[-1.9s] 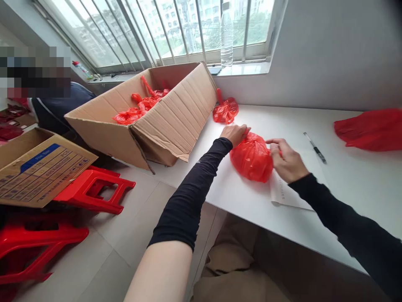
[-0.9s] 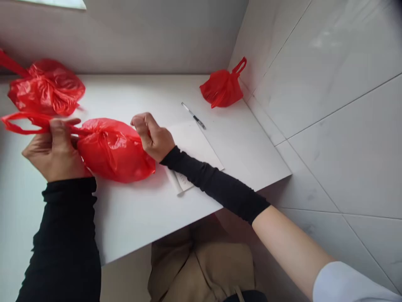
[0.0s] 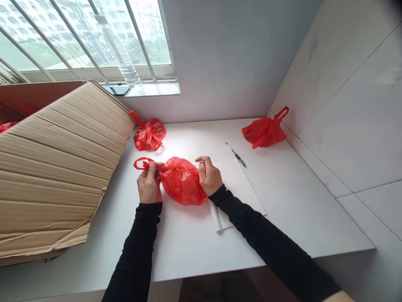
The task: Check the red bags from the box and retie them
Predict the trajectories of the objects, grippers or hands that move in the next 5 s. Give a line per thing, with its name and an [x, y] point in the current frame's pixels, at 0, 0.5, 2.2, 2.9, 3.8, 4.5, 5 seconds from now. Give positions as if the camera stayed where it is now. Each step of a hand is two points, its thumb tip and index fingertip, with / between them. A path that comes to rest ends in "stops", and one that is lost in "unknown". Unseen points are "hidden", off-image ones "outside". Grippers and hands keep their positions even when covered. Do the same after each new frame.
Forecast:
red plastic bag: [182, 181] [181, 187] [165, 134] stops
red plastic bag: [264, 132] [264, 132] [258, 125] [188, 155] [184, 163] [171, 164] [176, 156]
left hand: [153, 162]/[162, 164] [174, 178]/[179, 166] [172, 162]/[171, 152] [175, 158]/[187, 154] [182, 165]/[181, 158] [149, 161]/[155, 162] [142, 165]/[144, 157]
right hand: [200, 166]/[194, 162] [188, 180]/[175, 170] [261, 129]/[270, 126] [210, 141]/[206, 135] [194, 151]/[193, 152] [203, 144]/[203, 144] [217, 123]/[218, 134]

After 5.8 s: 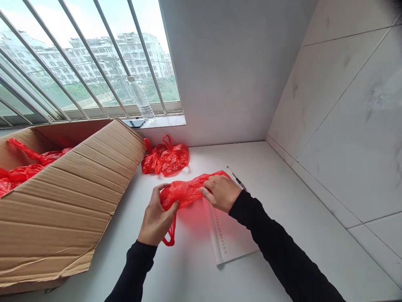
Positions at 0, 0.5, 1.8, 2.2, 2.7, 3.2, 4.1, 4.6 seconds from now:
red plastic bag: [187, 192] [190, 198] [184, 213] [186, 211] [181, 207] [169, 202] [203, 207] [203, 184]
left hand: [181, 197]/[172, 188] [172, 186]/[179, 189] [158, 204]/[165, 209] [160, 205]/[168, 205] [160, 222]/[147, 193] [124, 179]/[132, 185] [200, 220]/[203, 178] [197, 165]/[195, 163]
right hand: [201, 190]/[207, 198] [199, 201]/[188, 194] [200, 212]/[196, 210] [201, 203]/[195, 197] [209, 190]/[207, 182] [221, 160]/[219, 161] [202, 191]/[208, 194] [204, 183]/[203, 155]

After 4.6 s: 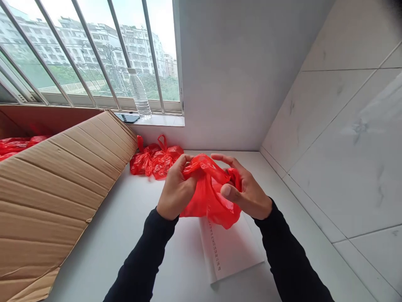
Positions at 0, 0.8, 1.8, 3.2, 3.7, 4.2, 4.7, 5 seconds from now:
red plastic bag: [210, 193] [220, 201] [215, 202] [202, 203] [209, 202] [208, 193] [204, 189] [206, 182]
left hand: [203, 171]/[200, 168] [216, 183]/[215, 181] [227, 185]/[217, 197] [213, 185]/[216, 170] [196, 175]/[212, 167] [200, 167]/[208, 159] [185, 158]/[184, 171] [172, 154]/[174, 168]
right hand: [214, 192]/[211, 161] [229, 169]/[227, 169] [224, 177]/[221, 157] [212, 179]/[208, 162] [212, 174]/[207, 180] [227, 160]/[225, 164] [230, 158]/[229, 163] [232, 158]/[232, 163]

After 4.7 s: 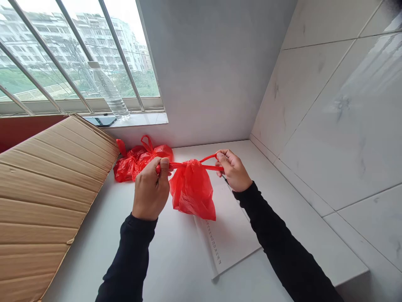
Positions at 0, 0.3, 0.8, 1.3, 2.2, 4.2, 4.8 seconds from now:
red plastic bag: [192, 190] [195, 182] [189, 190] [190, 191] [186, 198] [180, 203] [184, 203]
left hand: [166, 161]/[168, 175] [152, 157]/[157, 172] [178, 163]/[177, 170] [157, 163]/[154, 168] [174, 171]/[176, 166] [178, 193]/[172, 192] [181, 187]/[178, 187]
right hand: [217, 153]/[216, 158] [219, 152]/[220, 157] [199, 176]/[201, 175] [199, 180]/[208, 184] [191, 197]/[207, 198] unknown

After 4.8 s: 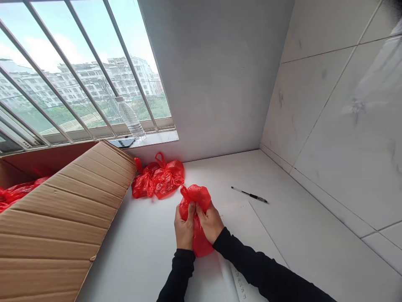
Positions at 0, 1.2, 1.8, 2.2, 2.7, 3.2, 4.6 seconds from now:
red plastic bag: [197, 218] [180, 223] [175, 220] [195, 225] [198, 227] [199, 225] [193, 173]
right hand: [196, 202]/[193, 196] [196, 223]/[191, 215] [207, 223]/[198, 223] [194, 207]/[196, 207] [197, 205]/[199, 201] [197, 203]/[197, 200] [218, 189]/[214, 188]

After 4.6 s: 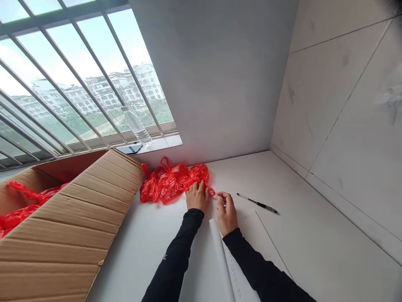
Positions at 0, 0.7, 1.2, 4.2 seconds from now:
red plastic bag: [199, 178] [194, 190] stops
large open cardboard box of red bags: [62, 226] outside hidden outside
left hand: [208, 189]/[206, 183] outside outside [40, 244]/[31, 239]
right hand: [221, 197]/[218, 196] [218, 213]/[218, 207] [218, 222]/[216, 215] [214, 223]/[218, 219]

